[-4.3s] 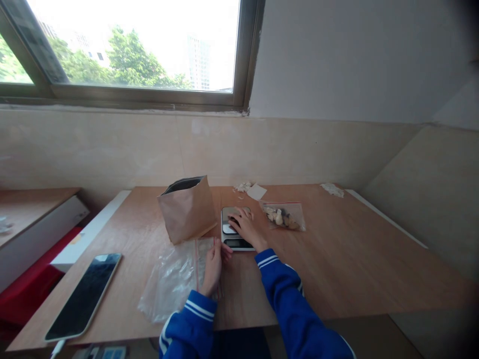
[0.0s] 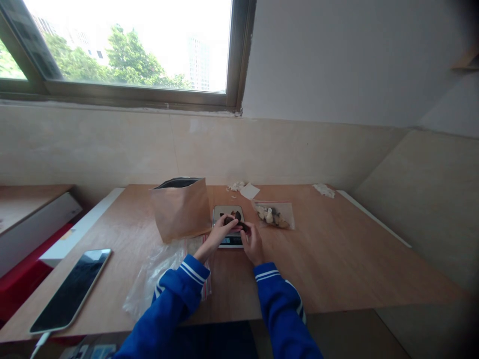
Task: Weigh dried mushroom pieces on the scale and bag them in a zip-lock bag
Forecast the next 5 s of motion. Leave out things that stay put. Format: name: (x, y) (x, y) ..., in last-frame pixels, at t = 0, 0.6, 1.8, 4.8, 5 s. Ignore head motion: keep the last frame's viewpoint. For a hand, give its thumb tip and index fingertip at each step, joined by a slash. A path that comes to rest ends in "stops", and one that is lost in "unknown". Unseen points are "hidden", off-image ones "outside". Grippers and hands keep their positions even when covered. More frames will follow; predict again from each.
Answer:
left hand: (240, 220)/(235, 220) (226, 228)/(230, 227) (196, 185)/(199, 181) unknown
right hand: (243, 231)/(241, 223) (241, 227)/(238, 225) (251, 225)/(245, 221) stops

